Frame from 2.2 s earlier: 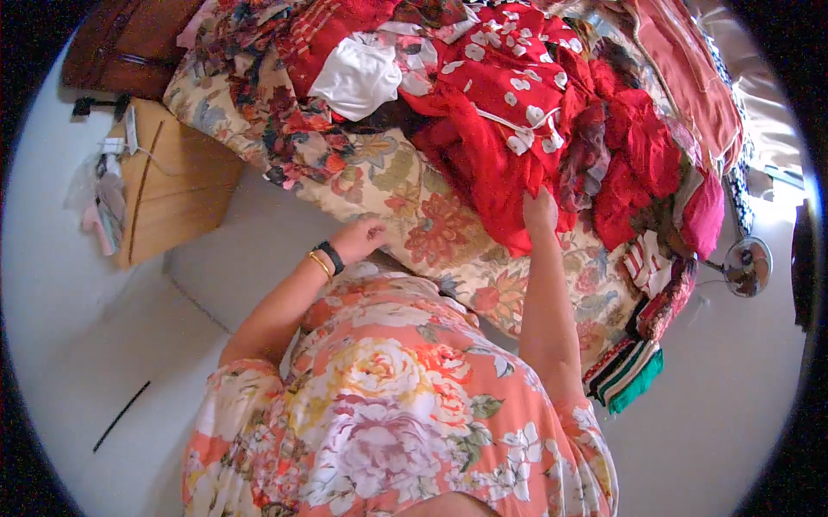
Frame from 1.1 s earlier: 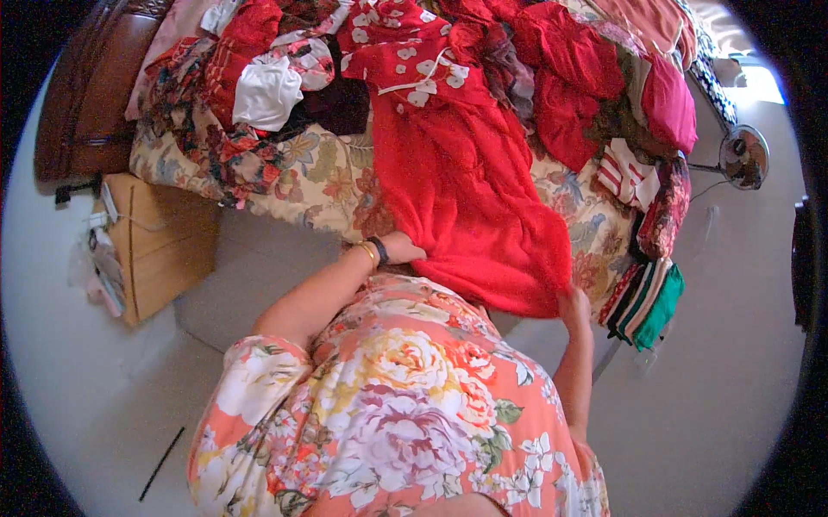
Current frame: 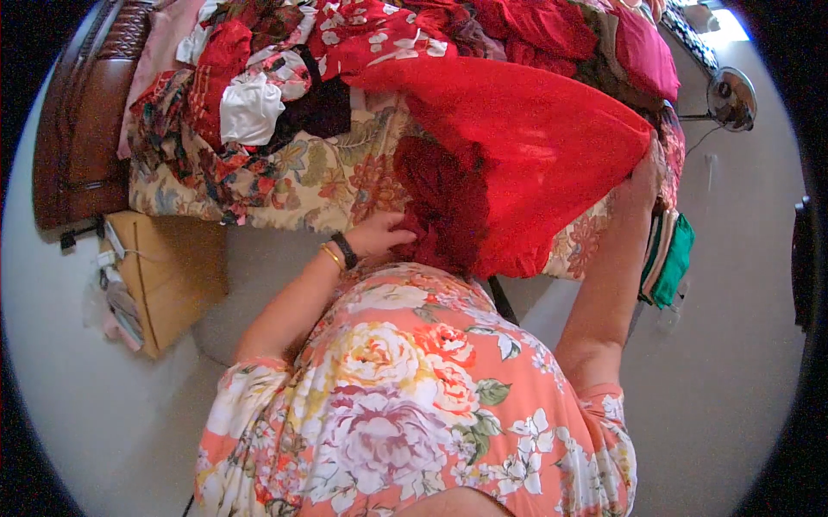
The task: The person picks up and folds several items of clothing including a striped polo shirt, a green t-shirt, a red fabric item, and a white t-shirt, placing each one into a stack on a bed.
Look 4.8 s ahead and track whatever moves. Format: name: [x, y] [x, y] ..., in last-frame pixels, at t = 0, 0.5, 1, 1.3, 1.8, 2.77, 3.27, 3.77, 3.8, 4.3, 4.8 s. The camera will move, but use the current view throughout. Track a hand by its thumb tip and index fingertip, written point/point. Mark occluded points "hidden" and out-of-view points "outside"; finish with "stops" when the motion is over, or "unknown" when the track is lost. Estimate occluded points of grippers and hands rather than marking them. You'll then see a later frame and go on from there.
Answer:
bright red sheer garment: [537, 142] [529, 342] stops
dark red pants: [440, 200] [432, 205] [418, 178] [475, 238] [483, 191] [374, 226] outside hidden hidden hidden hidden
left hand: [410, 238]/[411, 224] [412, 223]/[424, 208] [283, 128]/[314, 96] [372, 2]/outside [444, 203]/[447, 188] [278, 235]/[279, 214] unknown
right hand: [646, 127]/[630, 114] [420, 251]/[418, 199] [535, 153]/[567, 134] unknown

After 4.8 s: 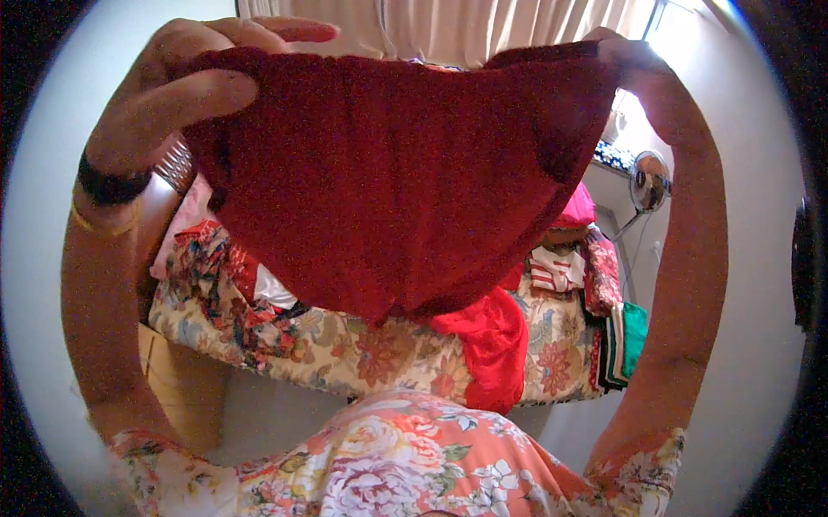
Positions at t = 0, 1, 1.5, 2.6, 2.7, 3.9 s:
dark red pants: [401, 174] [400, 170] [411, 154] [417, 235] [428, 246] hidden
left hand: [236, 91]/[257, 78] [323, 1]/outside unknown
right hand: [587, 58]/[588, 66] [608, 58]/[605, 44] [617, 29]/[615, 19] [517, 124]/[512, 116] [466, 124]/[469, 119] [487, 196]/[523, 169]

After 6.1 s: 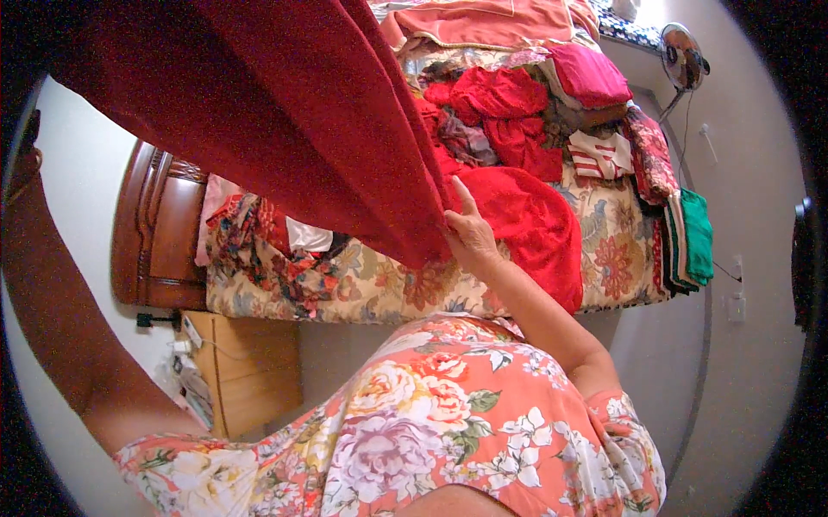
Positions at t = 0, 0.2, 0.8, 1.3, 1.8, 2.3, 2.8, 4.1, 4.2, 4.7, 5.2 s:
dark red pants: [298, 110] [291, 110] [325, 134] [436, 214] [476, 232] [410, 240] [418, 232] [420, 210] [411, 190] [405, 192] [358, 175]
right hand: [445, 224]/[436, 211] [434, 218]/[426, 205] [556, 170]/[559, 164] [565, 155]/[565, 147] [458, 172]/[480, 163] [489, 252]/[493, 246] [482, 206]/[462, 188] [517, 127]/[519, 113] [511, 109]/[516, 80] [506, 86]/[491, 78] [465, 113]/[453, 58]

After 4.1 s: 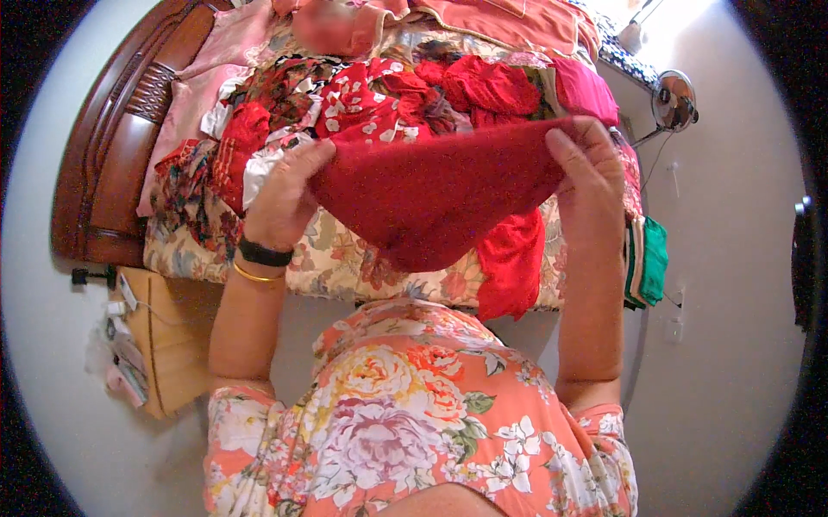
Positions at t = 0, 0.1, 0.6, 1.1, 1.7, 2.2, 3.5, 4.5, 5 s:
dark red pants: [433, 191] [436, 168] [425, 167] [387, 135] [357, 162] [318, 157] [394, 263] [431, 301] [497, 271]
left hand: [329, 145]/[349, 140] [315, 125]/[339, 115] [320, 101]/[330, 105] [288, 131]/[294, 89] [242, 133]/[248, 108] [243, 239]/[243, 225] [347, 261]/[320, 240] [427, 292]/[441, 292] [476, 236]/[486, 247]
right hand: [556, 135]/[561, 122] [562, 119]/[571, 93] [556, 94]/[543, 82] [509, 105]/[510, 49] [443, 74]/[420, 45] [447, 132]/[430, 118] [419, 219]/[418, 200] [460, 305]/[430, 308] [543, 262]/[529, 254]

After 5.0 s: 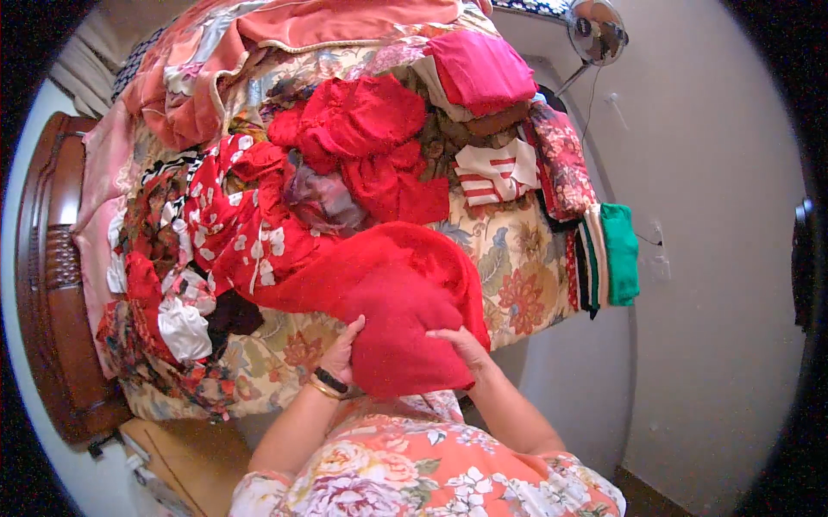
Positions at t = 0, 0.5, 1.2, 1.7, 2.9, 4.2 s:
dark red pants: [404, 332] [501, 42] [467, 73] stops
white t-shirt: [184, 327] [184, 327] [184, 327] [181, 332] [246, 421] [294, 425]
left hand: [361, 317]/[383, 316] [324, 355]/[335, 351] [352, 373]/[349, 375] [238, 336]/[206, 341] [218, 402]/[230, 378] [324, 421]/[332, 395]
right hand: [432, 332]/[425, 317] [528, 71]/[521, 65] [479, 131]/[490, 134] [410, 341]/[401, 315] [294, 383]/[283, 357] [320, 388]/[314, 344]

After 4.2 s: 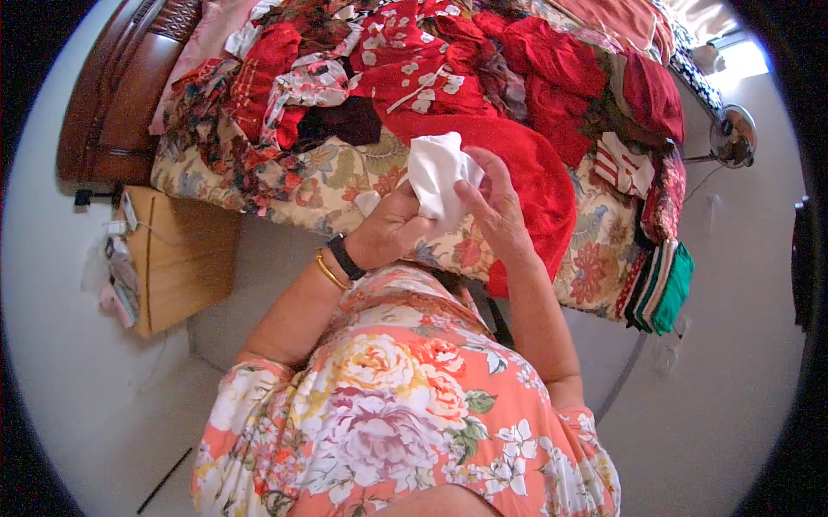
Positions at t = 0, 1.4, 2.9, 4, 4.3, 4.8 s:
white t-shirt: [440, 178] [536, 182] [528, 149] [538, 148] [528, 141] [453, 70]
left hand: [429, 223]/[454, 205] [433, 178]/[441, 164] [339, 82]/[339, 91] [341, 147]/[345, 140] [353, 107]/[355, 105] outside
right hand: [457, 186]/[472, 149] [661, 141]/[658, 135] unknown

